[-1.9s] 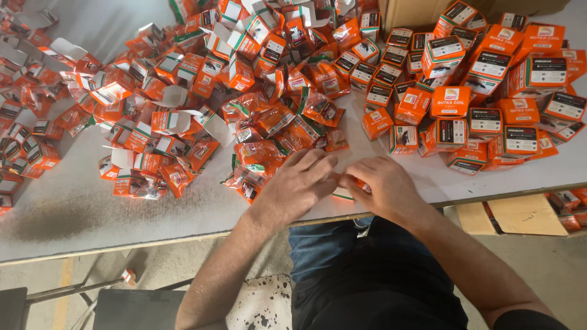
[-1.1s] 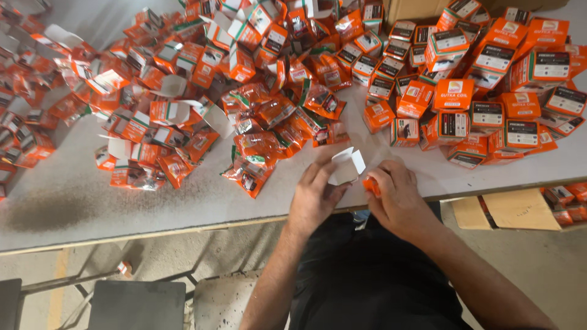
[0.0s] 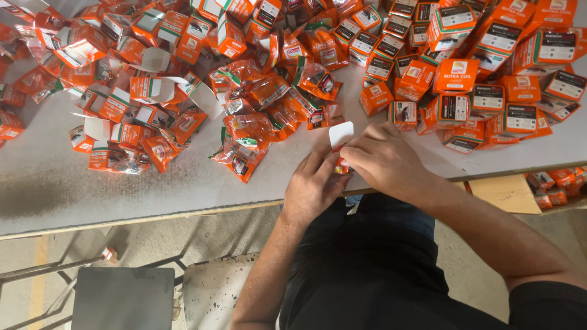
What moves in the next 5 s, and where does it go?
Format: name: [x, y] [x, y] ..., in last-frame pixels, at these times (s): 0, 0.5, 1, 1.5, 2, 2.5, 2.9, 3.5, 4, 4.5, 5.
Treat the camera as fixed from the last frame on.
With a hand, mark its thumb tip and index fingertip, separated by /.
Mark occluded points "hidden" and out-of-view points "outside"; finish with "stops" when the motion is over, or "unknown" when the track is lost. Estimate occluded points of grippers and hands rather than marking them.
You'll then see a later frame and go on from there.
small orange carton: [341, 151] [347, 154] [345, 152] [323, 236] [411, 235] [533, 232] stops
orange plastic parts pouch: [344, 163] [352, 151] [368, 154] [387, 157] [384, 157] [391, 161] [364, 149] [378, 152] [389, 139] [353, 160] [350, 158]
small orange carton: [230, 39] [230, 39] [230, 39] [230, 39] [230, 39] [229, 31] [331, 141] [346, 156] [351, 155] [349, 156] [348, 151]
left hand: [347, 178]/[340, 150] [344, 182]/[346, 161] [344, 181]/[341, 150] [345, 241]/[327, 209] [285, 134]/[290, 118] [244, 39]/[215, 24] [348, 166]/[331, 133] [331, 176]/[338, 158] [356, 175]/[341, 148] [358, 178]/[347, 152] [353, 175]/[343, 155]
right hand: [349, 163]/[346, 156] [352, 178]/[351, 152] [350, 170]/[344, 142] [378, 162]/[390, 144] [374, 156]/[367, 145] [378, 150]/[382, 169] [346, 155]/[348, 134] [367, 151]/[359, 142] [376, 158]/[387, 124] [354, 164]/[360, 155] [359, 167]/[355, 149]

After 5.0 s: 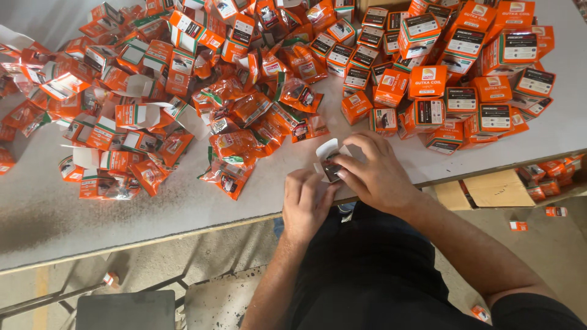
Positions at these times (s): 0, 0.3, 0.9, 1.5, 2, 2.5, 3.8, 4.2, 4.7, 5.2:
small orange carton: [330, 162] [336, 161] [336, 171] [333, 170] [354, 125] stops
orange plastic parts pouch: [298, 94] [298, 94] [298, 94] [298, 94] [304, 96] [349, 155] [356, 170] [356, 179] [356, 190] [329, 168]
small orange carton: hidden hidden hidden hidden hidden [290, 113] [331, 177] [330, 181] [324, 181] [323, 173]
left hand: [338, 185]/[325, 166] [338, 183]/[336, 167] [334, 185]/[316, 175] [334, 186]/[331, 177] [290, 99]/[299, 80] [288, 107]/[291, 109] [322, 187]/[318, 177] [338, 198]/[312, 195] [340, 199]/[317, 180] [329, 191]/[318, 163]
right hand: [343, 176]/[337, 159] [346, 177]/[344, 152] [342, 181]/[334, 168] [340, 187]/[336, 176] [343, 157]/[337, 138] [333, 166]/[332, 134] [344, 166]/[350, 155] [333, 166]/[339, 158] [361, 206]/[358, 171] [343, 198]/[325, 181]

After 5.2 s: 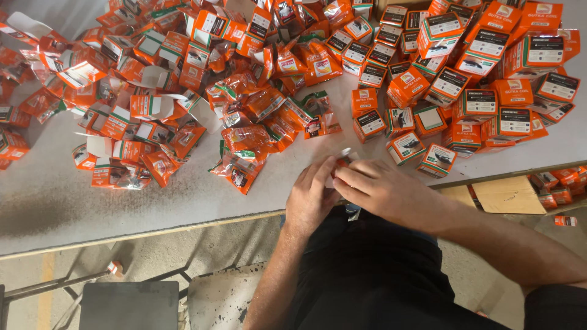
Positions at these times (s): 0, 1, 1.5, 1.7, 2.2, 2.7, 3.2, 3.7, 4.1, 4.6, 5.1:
small orange carton: [337, 171] [341, 166] [338, 168] [342, 175] [339, 174] [376, 160] [434, 104] stops
orange plastic parts pouch: [247, 140] [247, 140] [247, 140] [247, 140] [247, 140] [247, 140] [253, 141] [302, 153] [343, 162] [367, 178] [350, 197]
orange plastic parts pouch with green strip: hidden hidden hidden hidden hidden hidden [272, 136] [296, 150] stops
small orange carton: [211, 26] [211, 26] [211, 26] [211, 26] [211, 26] [211, 26] [211, 26] [211, 26] [211, 26] [270, 92] [339, 215]
left hand: [341, 190]/[332, 160] [340, 192]/[334, 172] [339, 192]/[336, 174] [340, 191]/[331, 180] [340, 191]/[332, 177] [310, 184]/[304, 168] [253, 137]/[250, 136] [274, 118]/[266, 130] [258, 64]/[252, 70] [280, 87]/[279, 86] [339, 195]/[341, 191]
right hand: [356, 197]/[339, 179] [343, 187]/[341, 162] [347, 176]/[346, 160] [348, 181]/[342, 162] [345, 188]/[339, 177] [386, 169]/[383, 162] [363, 178]/[367, 161] [307, 187]/[313, 147] [345, 171]/[345, 156] [358, 171]/[351, 162] [337, 210]/[336, 183]

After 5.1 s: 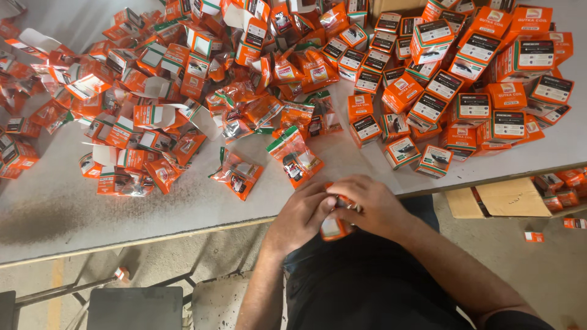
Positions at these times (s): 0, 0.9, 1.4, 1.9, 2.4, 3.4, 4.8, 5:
orange plastic parts pouch: [347, 202] [370, 174] [367, 174] [342, 177] [335, 180] [339, 175] hidden hidden
small orange carton: [335, 220] [344, 179] [339, 181] [332, 175] [332, 175] [336, 175] [432, 132] [434, 133]
left hand: [334, 200]/[336, 196] [343, 201]/[333, 179] [347, 197]/[331, 176] [339, 197]/[331, 170] [345, 194]/[325, 169] [340, 196]/[334, 182] [415, 173]/[403, 116] [360, 162]/[349, 115]
right hand: [334, 215]/[332, 188] [353, 176]/[361, 162] [356, 184]/[363, 162] [345, 208]/[334, 178] [345, 185]/[338, 168] [347, 186]/[344, 172] [429, 150]/[437, 135] [438, 153]/[453, 139]

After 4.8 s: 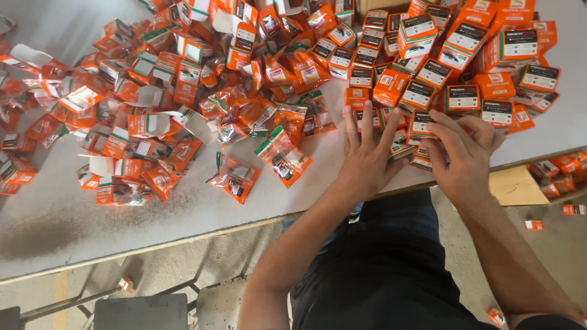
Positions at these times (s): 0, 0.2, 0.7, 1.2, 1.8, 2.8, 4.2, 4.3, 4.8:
orange plastic parts pouch with green strip: [283, 157] [283, 157] [302, 162] [358, 165] [347, 179] [354, 180] [325, 184] [324, 181] [335, 176]
small orange carton: [238, 59] [238, 59] [238, 59] [238, 59] [232, 54] [330, 177] [329, 174] [329, 173] [336, 170]
left hand: [409, 167]/[395, 112] [355, 160]/[341, 113] [306, 180]/[297, 161] [303, 160]/[301, 144] [243, 56]/[218, 31] [331, 195]/[315, 173] [338, 194]/[326, 166] [336, 195]/[326, 168] [334, 192]/[330, 176]
right hand: [422, 144]/[429, 129] [431, 146]/[444, 132] [324, 184]/[335, 144] [353, 160]/[346, 153] [338, 170]/[334, 160] [342, 176]/[346, 166] [335, 180]/[330, 168] [336, 188]/[331, 170] [339, 190]/[341, 162]

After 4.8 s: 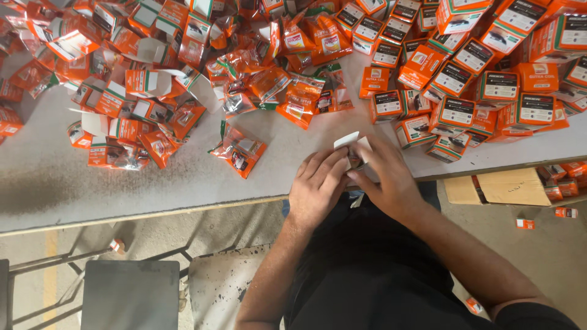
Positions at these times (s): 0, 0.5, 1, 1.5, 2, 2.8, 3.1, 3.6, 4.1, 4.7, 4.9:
small orange carton: [352, 152] [354, 163] [350, 164] [373, 127] [418, 93] stops
small orange carton: [194, 40] [194, 40] [194, 40] [194, 40] [194, 40] [180, 20] [170, 12] [350, 164] [354, 167] [341, 153] [338, 156]
orange plastic parts pouch: hidden hidden hidden hidden hidden hidden hidden [379, 162] [372, 162] [363, 163] [347, 161]
left hand: [347, 176]/[347, 158] [349, 179]/[337, 168] [348, 180]/[331, 167] [377, 140]/[364, 121] [275, 18]/[265, 9] [203, 32]/[205, 13] [194, 27]/outside [348, 182]/[343, 158] [361, 184]/[343, 165] [343, 175]/[336, 139] [344, 178]/[337, 143]
right hand: [352, 174]/[359, 144] [356, 168]/[362, 143] [351, 175]/[355, 164] [391, 179]/[393, 169] [385, 184]/[383, 176] [355, 153]/[347, 148] [354, 157]/[347, 152] [363, 152]/[362, 139] [358, 159]/[368, 148] [376, 184]/[370, 165] [360, 180]/[344, 159]

